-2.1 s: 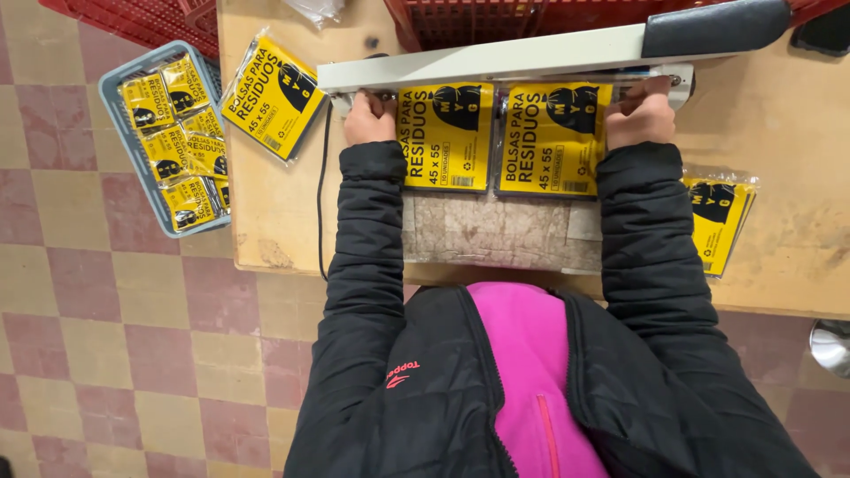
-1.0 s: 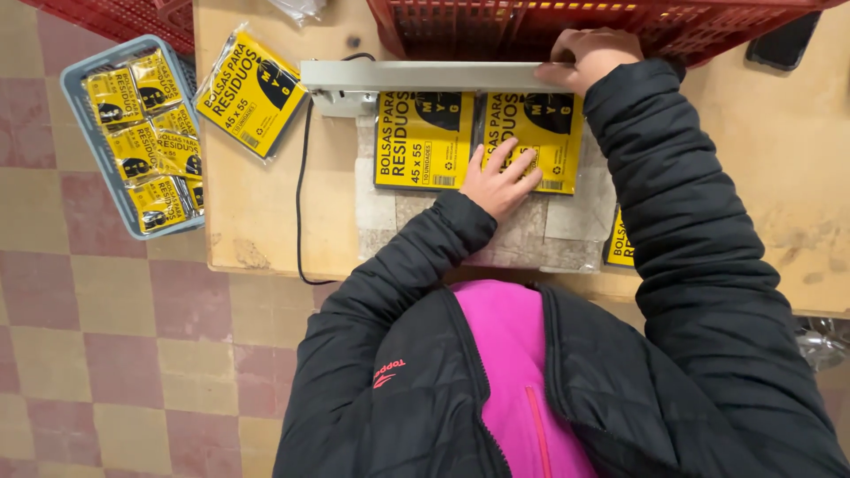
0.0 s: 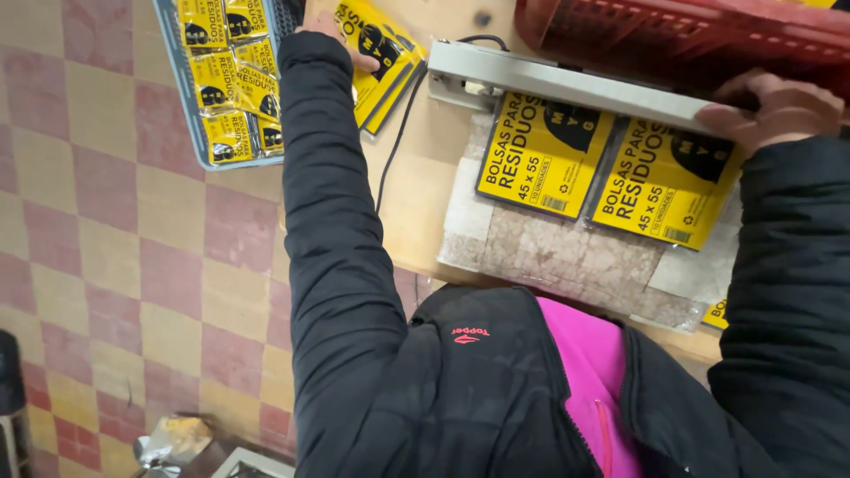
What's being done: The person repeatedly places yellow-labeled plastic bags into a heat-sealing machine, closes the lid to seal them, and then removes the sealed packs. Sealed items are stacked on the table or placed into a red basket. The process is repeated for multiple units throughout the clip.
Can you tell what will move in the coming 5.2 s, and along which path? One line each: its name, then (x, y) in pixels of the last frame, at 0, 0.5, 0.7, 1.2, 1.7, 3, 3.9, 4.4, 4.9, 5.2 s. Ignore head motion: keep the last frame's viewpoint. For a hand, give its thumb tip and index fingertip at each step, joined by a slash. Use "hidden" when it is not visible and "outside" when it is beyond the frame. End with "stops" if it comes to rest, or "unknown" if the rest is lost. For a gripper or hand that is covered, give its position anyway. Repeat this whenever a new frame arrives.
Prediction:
white heat sealer lid with dark handle: (637, 101) (640, 94) (627, 88) (630, 85) (650, 78) (672, 59) stops
yellow trash bag pack: (545, 155) (545, 155) (545, 155) (545, 155) (554, 131) (556, 169) (768, 267) (777, 283) stops
yellow trash bag pack: (664, 182) (664, 182) (664, 182) (664, 182) (664, 182) (774, 214) hidden hidden hidden hidden
yellow trash bag pack: (372, 56) (367, 75) (367, 68) (374, 69) (374, 69) (374, 69) (374, 69) (379, 79) (412, 165) (497, 216)
small stack of yellow trash bag packs: (393, 93) (413, 99) (409, 96) hidden hidden hidden hidden hidden (374, 63) (374, 63)
left hand: (374, 67)/(326, 24) (358, 61)/(350, 46) (359, 51)/(339, 40) (475, 116)/(451, 115) (543, 122)/(496, 93) (533, 171)/(534, 152) (604, 266)/(618, 239) (363, 85)/(332, 76) (390, 172)/(367, 140) (470, 197)/(464, 175)
right hand: (702, 118)/(734, 97) (702, 111)/(728, 90) (695, 100)/(720, 83) (690, 93)/(718, 75) (731, 71)/(741, 58) (788, 229)/(790, 208) (824, 291)/outside (637, 245)/(655, 243) (517, 210)/(516, 179) (584, 226)/(556, 202)

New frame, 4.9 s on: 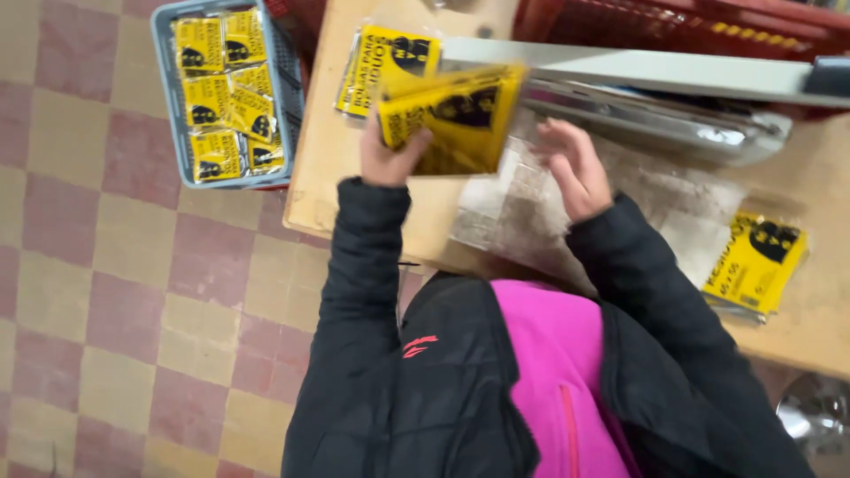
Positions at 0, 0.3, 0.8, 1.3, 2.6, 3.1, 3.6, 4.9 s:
white heat sealer lid with dark handle: (671, 70) (671, 70) (671, 70) (671, 70) (671, 70) (659, 37) (625, 64) (634, 75)
yellow trash bag pack: (449, 125) (528, 175) (577, 205) (558, 143) (551, 99) (548, 109) stops
yellow trash bag pack: hidden (599, 184) (652, 203) (650, 158) (656, 119) (668, 130) stops
small stack of yellow trash bag packs: (388, 69) (388, 69) (388, 69) (388, 69) (388, 69) (388, 69) (373, 57) (378, 144)
left hand: (427, 131)/(409, 97) (501, 159)/(494, 139) (549, 147)/(556, 143) (525, 82)/(522, 85) (511, 48)/(501, 44) (496, 65)/(476, 77) (385, 64)/(350, 63) (383, 135)/(370, 116)
right hand: (555, 161)/(554, 132) (627, 163)/(597, 146) (695, 194)/(700, 193) (724, 136)/(728, 134) (736, 86)/(758, 76) (707, 27)/(726, 18) (677, 64)/(700, 52) (686, 71)/(705, 64)

